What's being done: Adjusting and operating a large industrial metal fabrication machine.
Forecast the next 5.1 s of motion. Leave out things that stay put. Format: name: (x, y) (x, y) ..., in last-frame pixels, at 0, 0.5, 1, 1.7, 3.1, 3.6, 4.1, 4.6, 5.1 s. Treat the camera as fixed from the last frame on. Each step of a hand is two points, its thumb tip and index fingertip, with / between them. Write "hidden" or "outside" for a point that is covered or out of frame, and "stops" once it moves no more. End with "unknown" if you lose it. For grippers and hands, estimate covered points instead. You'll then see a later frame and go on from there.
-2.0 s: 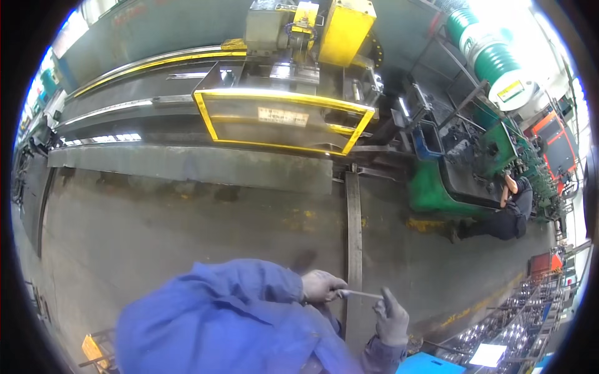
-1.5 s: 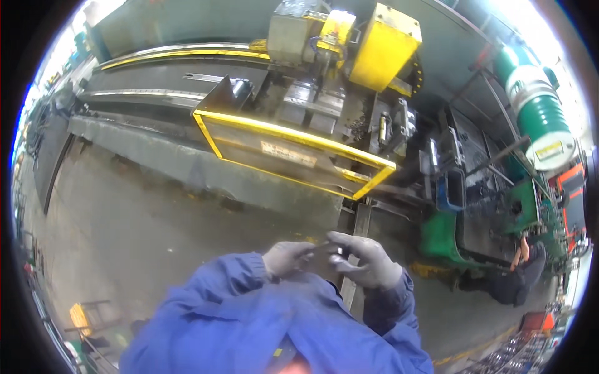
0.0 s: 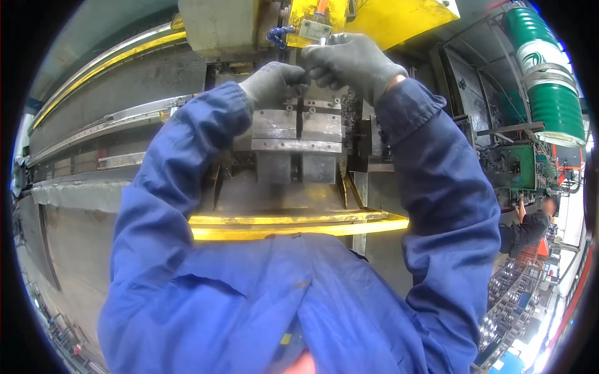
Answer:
L-shaped metal hex key: (318, 51) (309, 67) (307, 66) (305, 65) (318, 71) (315, 71) (313, 71) (315, 64) (318, 65)
right hand: (309, 57)/(311, 62) (319, 60)/(319, 50) (318, 60)/(319, 52) (306, 59)/(309, 62) (312, 67)/(310, 59) (308, 63)/(309, 61) (321, 53)/(313, 63) (317, 57)/(321, 54) (304, 60)/(307, 59)

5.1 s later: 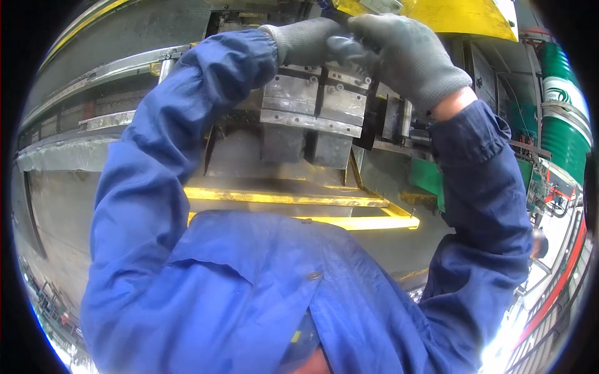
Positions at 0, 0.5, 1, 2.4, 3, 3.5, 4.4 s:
L-shaped metal hex key: (358, 37) (361, 38) (363, 40) (359, 35) (359, 50) (363, 48) (368, 46)
left hand: (344, 55)/(353, 55) (340, 52)/(348, 55) (341, 57)/(349, 62) (339, 56)/(348, 56) (350, 66)/(354, 64) stops
right hand: (353, 32)/(356, 31) (351, 31)/(357, 35) (369, 27)/(374, 37) (360, 13)/(368, 31) (338, 42)/(365, 44) (350, 15)/(360, 35) (380, 48)/(376, 39)

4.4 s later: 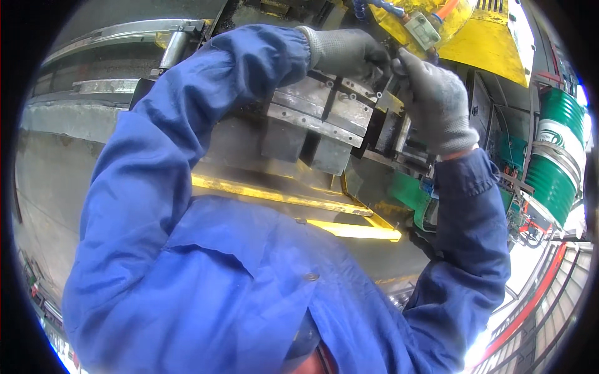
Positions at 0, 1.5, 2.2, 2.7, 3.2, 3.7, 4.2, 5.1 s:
L-shaped metal hex key: (395, 65) (390, 59) (391, 69) (394, 69) (395, 67) (411, 58) (399, 69) (383, 71)
left hand: (374, 79)/(381, 76) (365, 71)/(382, 74) (369, 77)/(379, 76) (369, 79)/(379, 78) (369, 79)/(376, 80) (393, 73)/(408, 72) (366, 75)/(395, 82) (367, 87)/(378, 84)
right hand: (407, 72)/(405, 62) (402, 36)/(394, 34) (406, 44)/(397, 46) (406, 65)/(406, 50) (416, 71)/(416, 61) (411, 82)/(408, 66) (418, 78)/(408, 59) (386, 78)/(386, 65)

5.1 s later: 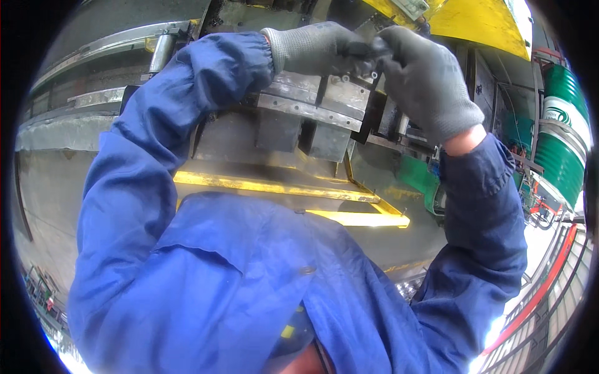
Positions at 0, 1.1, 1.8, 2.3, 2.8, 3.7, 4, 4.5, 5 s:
L-shaped metal hex key: (374, 49) (378, 53) (385, 64) (386, 69) (386, 73) (374, 65) (376, 64) (380, 61) (373, 61)
left hand: (360, 67)/(372, 64) (355, 68)/(360, 68) (356, 72)/(367, 72) (348, 72)/(356, 73) (358, 78)/(369, 75) (349, 68)/(371, 70) (356, 77)/(374, 80) (347, 65)/(368, 69) (352, 74)/(361, 71)
right hand: (378, 55)/(377, 42) (385, 70)/(378, 44) (401, 50)/(406, 41) (364, 67)/(368, 57) (400, 44)/(398, 56) (383, 79)/(385, 81) (365, 67)/(376, 58) (396, 50)/(390, 51) (376, 63)/(377, 53)

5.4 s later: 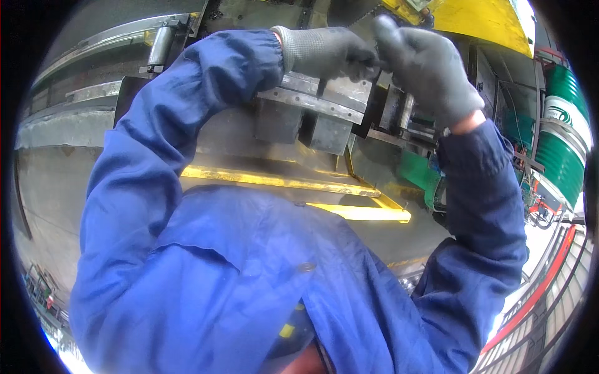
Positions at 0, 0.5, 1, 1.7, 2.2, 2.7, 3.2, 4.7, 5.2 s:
L-shaped metal hex key: (378, 63) (392, 61) (381, 54) (382, 61) (375, 44) (385, 56) (373, 53) hidden (388, 49)
left hand: (355, 70)/(368, 68) (349, 66)/(371, 72) (349, 65)/(367, 71) (365, 62)/(366, 67) (370, 60)/(376, 65) (362, 70)/(369, 74) (357, 72)/(361, 74) (365, 70)/(373, 73) (360, 63)/(369, 65)
right hand: (380, 35)/(386, 43) (399, 57)/(410, 52) (394, 62)/(401, 61) (377, 64)/(362, 41) (375, 12)/(372, 33) (393, 31)/(395, 27) (377, 44)/(369, 24) (378, 46)/(375, 42) (408, 34)/(380, 33)

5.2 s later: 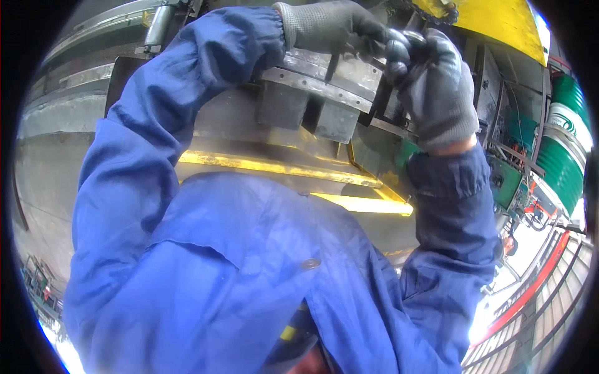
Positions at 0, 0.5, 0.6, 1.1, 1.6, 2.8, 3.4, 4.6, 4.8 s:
L-shaped metal hex key: (404, 36) (394, 44) (395, 41) (402, 54) (399, 40) (391, 39) (389, 37) (394, 62) (396, 36)
right hand: (428, 23)/(398, 18) (404, 47)/(405, 32) (397, 47)/(401, 40) (408, 47)/(400, 31) (402, 4)/(395, 24) (391, 44)/(390, 43) (385, 5)/(384, 28) (387, 49)/(395, 32) (392, 32)/(392, 30)

